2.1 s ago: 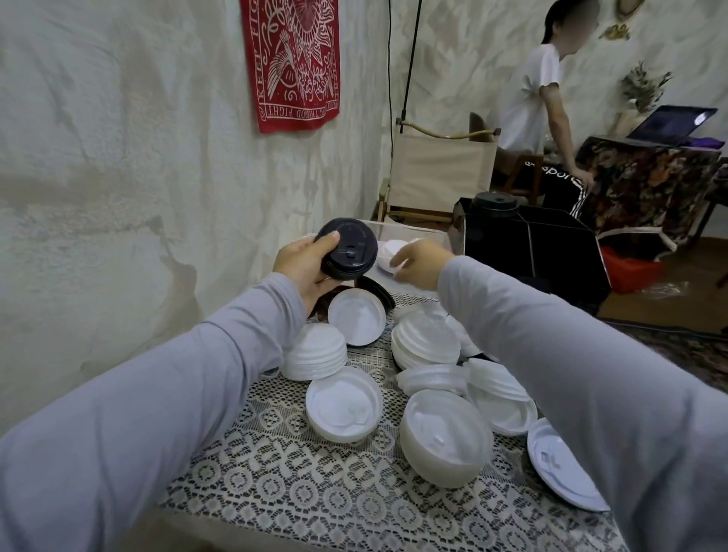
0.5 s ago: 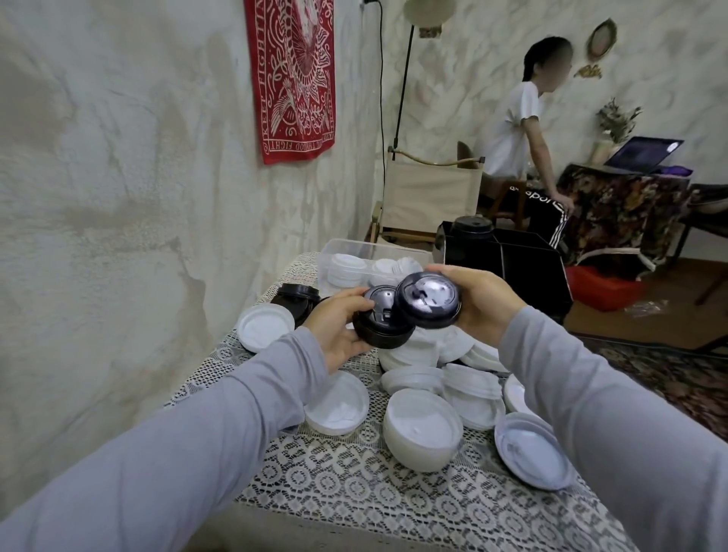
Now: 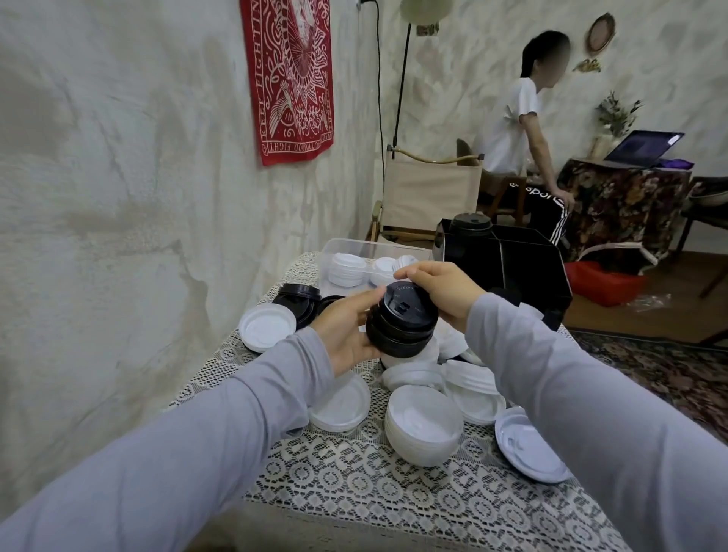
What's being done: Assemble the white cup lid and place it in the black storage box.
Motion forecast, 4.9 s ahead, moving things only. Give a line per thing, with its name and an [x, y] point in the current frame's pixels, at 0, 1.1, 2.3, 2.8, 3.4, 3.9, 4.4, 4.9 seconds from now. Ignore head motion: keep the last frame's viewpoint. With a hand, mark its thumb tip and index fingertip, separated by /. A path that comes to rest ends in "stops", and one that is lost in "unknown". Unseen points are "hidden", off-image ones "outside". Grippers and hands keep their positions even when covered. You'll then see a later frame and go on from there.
stack of black cup lids: [399, 327] [386, 314] [298, 280] [310, 287] [318, 292] [318, 294] [319, 300] [321, 299]
white cup lid: hidden hidden [346, 325] [367, 319] [405, 300] hidden hidden hidden
left hand: [389, 292]/[401, 297] [391, 352]/[380, 269] [292, 319]/[289, 254] [304, 322]/[305, 259] [310, 329]/[314, 264] [311, 332]/[314, 269] [313, 334]/[317, 269] [316, 334]/[321, 269]
right hand: [406, 272]/[393, 279] [385, 300]/[380, 300] [344, 309]/[332, 299] [374, 291]/[364, 294] [417, 273]/[409, 271] [360, 309]/[353, 299] [377, 312]/[365, 310] [373, 306]/[371, 307]

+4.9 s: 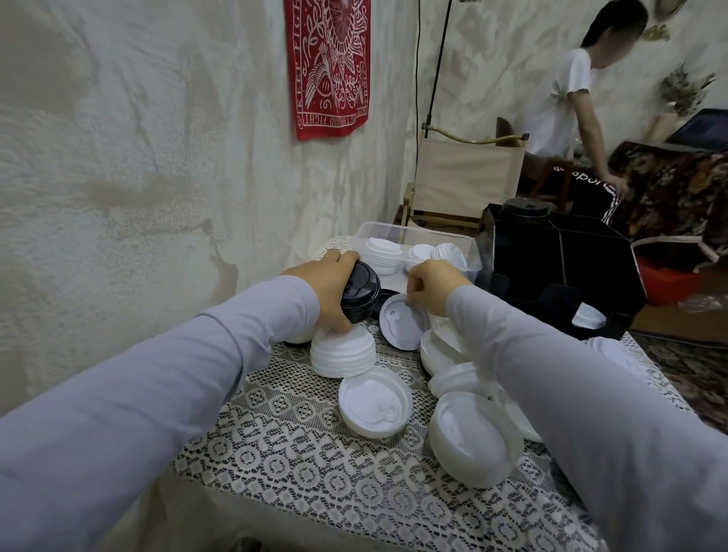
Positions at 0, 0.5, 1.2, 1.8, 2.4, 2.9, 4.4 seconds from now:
stack of black cup lids: [358, 289] [358, 289] [354, 292] [348, 287] [393, 286] [392, 294] [344, 275]
black cup lid: hidden [383, 320] [376, 321] [397, 288] [413, 288] hidden hidden
left hand: [352, 327]/[358, 256] [349, 327]/[357, 254] [347, 330]/[353, 260] [344, 324]/[349, 248] [384, 320]/[398, 243] [377, 334]/[389, 260] [343, 314]/[337, 243]
right hand: [412, 298]/[410, 298] [424, 293]/[427, 290] [379, 340]/[381, 334] [401, 268]/[398, 279] [390, 265]/[381, 273] [382, 270]/[373, 279] [392, 282]/[379, 285]

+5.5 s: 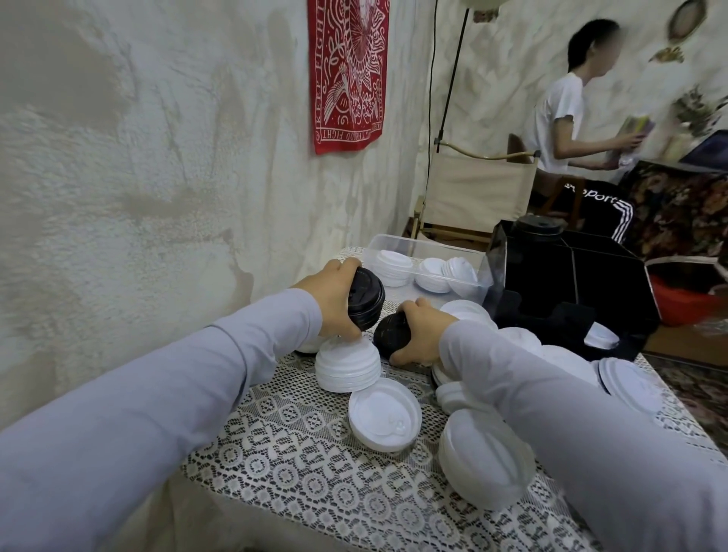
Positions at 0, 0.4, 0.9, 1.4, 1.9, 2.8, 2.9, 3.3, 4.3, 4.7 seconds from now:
stack of black cup lids: [364, 298] [369, 300] [363, 299] [362, 300] [396, 298] [445, 293] [444, 295] [441, 300] [475, 324] [512, 322]
black cup lid: [392, 336] [393, 340] [393, 346] [392, 346] [414, 305] hidden hidden hidden hidden hidden
left hand: [360, 335]/[359, 264] [367, 336]/[364, 265] [359, 335]/[359, 264] [360, 336]/[358, 267] [387, 335]/[390, 263] [444, 334]/[445, 258] [443, 337]/[444, 262] [433, 341]/[440, 262] [457, 348]/[473, 285] [495, 350]/[510, 275]
right hand: [387, 361]/[398, 317] [375, 329]/[409, 316] [382, 356]/[387, 311] [398, 368]/[394, 327] [404, 333]/[401, 281] [449, 335]/[449, 273] [449, 331]/[448, 275] [453, 293]/[437, 289] [471, 302]/[462, 302] [505, 334]/[510, 275]

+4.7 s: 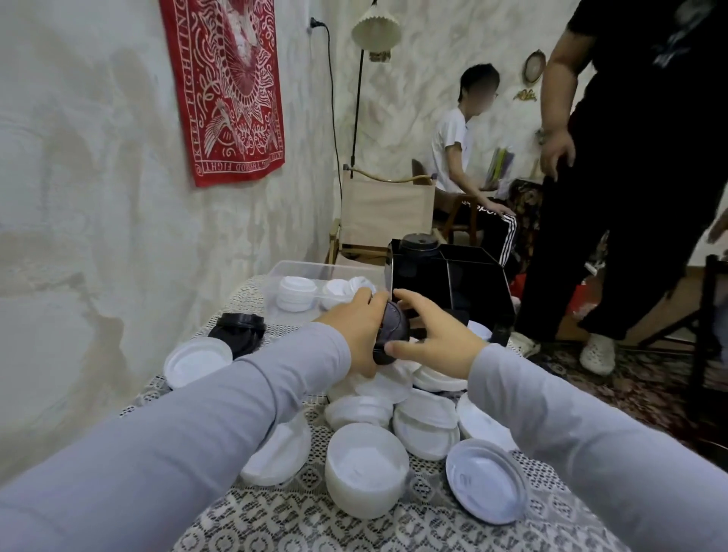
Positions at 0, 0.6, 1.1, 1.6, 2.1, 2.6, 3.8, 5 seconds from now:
stack of black cup lids: [390, 333] [427, 313] [447, 299] [461, 282] [477, 272] [492, 264] [501, 234] hidden
black storage box: [450, 291] [450, 291] [450, 291] [441, 303] [447, 305] [451, 297] [466, 284] [466, 284]
left hand: [379, 362]/[388, 291] [411, 340]/[421, 282] [429, 322]/[442, 267] [418, 287]/[425, 239] [392, 267]/[419, 234] [398, 268]/[423, 229] [387, 281]/[421, 242] [388, 279]/[421, 243]
right hand: [381, 346]/[385, 291] [411, 346]/[415, 257] [437, 326]/[433, 247] [452, 310]/[456, 253] [465, 302]/[473, 245] [480, 295]/[490, 236] [489, 269]/[504, 202] [470, 276]/[497, 241]

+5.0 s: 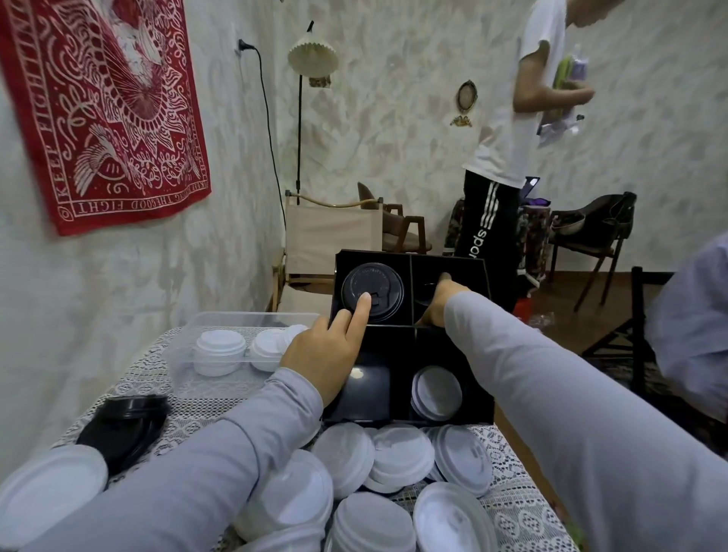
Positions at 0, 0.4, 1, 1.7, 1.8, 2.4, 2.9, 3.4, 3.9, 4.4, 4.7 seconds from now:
black storage box: [412, 339] [412, 339] [413, 339] [412, 337] [411, 336] [400, 346] [397, 353] stops
small stack of white cup lids: [463, 459] [463, 459] [463, 459] [463, 459] [463, 459] [463, 459] [463, 459] [463, 459] [454, 451] [462, 438] [479, 476]
right hand: [418, 322]/[443, 279] [411, 308]/[423, 305] [425, 319]/[430, 302] [457, 355]/[449, 321] [458, 380]/[448, 318] [453, 337]/[431, 286] [448, 335]/[426, 289] [436, 351]/[433, 312] [438, 470]/[440, 415] [451, 466]/[454, 410] [461, 510]/[450, 440]

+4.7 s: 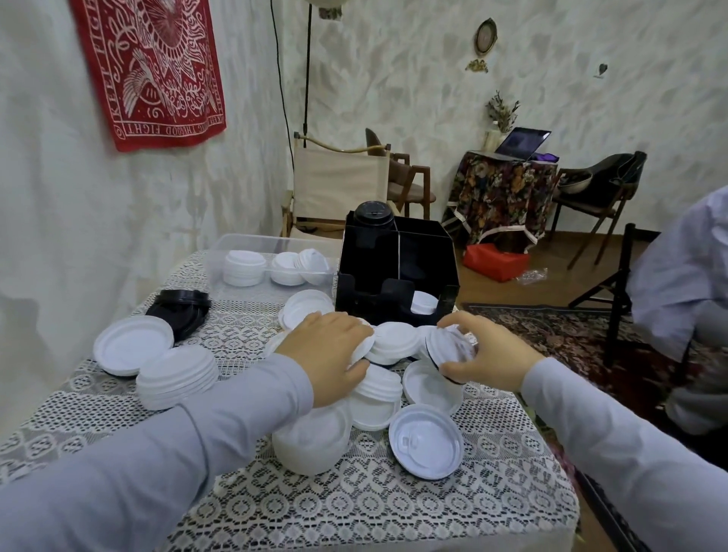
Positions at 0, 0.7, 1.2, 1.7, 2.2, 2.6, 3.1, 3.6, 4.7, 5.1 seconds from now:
small stack of white cup lids: [453, 347] [439, 357] [438, 342] hidden hidden hidden hidden hidden hidden hidden
black cup lid: [441, 368] [394, 347] [393, 329] [400, 352] [391, 378] [361, 370] [352, 368] [354, 366] [371, 368] [377, 371]
small stack of white cup lids: [395, 339] [395, 339] [395, 339] [395, 339] [395, 339] [395, 339] [400, 335] [498, 405] [499, 445] [499, 445]
white cup lid: hidden hidden hidden hidden [430, 342] [430, 342] [430, 342] [430, 342] [459, 334] [478, 382]
left hand: [372, 351]/[379, 320] [378, 343]/[373, 353] [353, 320]/[366, 325] [384, 372]/[407, 301] [388, 409]/[401, 334] [358, 396]/[378, 321] [350, 392]/[366, 316] [354, 391]/[365, 315] [373, 392]/[384, 315] [378, 394]/[390, 319]
right hand: [437, 367]/[433, 325] [424, 375]/[424, 326] [408, 354]/[416, 292] [375, 384]/[384, 318] [376, 409]/[373, 344] [404, 334]/[403, 301] [388, 356]/[393, 304] [487, 447]/[481, 366] [442, 353]/[457, 316] [456, 346]/[476, 358]

